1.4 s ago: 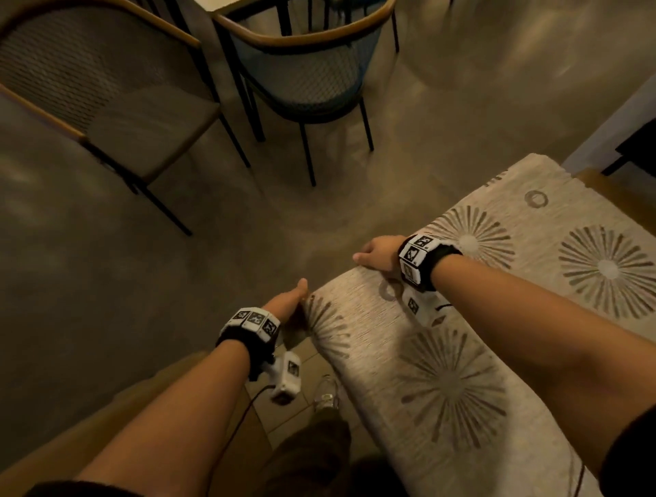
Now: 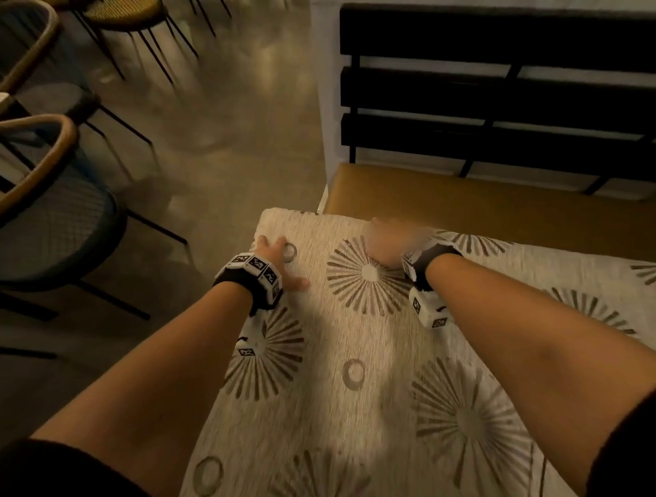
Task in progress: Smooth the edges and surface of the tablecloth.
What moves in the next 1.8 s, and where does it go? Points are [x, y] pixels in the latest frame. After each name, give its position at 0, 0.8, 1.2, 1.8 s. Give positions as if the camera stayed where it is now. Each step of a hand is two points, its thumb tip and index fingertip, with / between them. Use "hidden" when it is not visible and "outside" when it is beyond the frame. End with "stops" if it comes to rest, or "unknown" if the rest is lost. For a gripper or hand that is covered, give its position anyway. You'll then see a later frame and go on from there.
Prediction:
beige starburst-patterned tablecloth: [430, 389] [571, 463] outside outside
left hand: [308, 286]/[284, 240] [551, 490]/[532, 420] outside/[535, 449] outside
right hand: [364, 249]/[374, 218] [554, 462]/[552, 413] outside outside

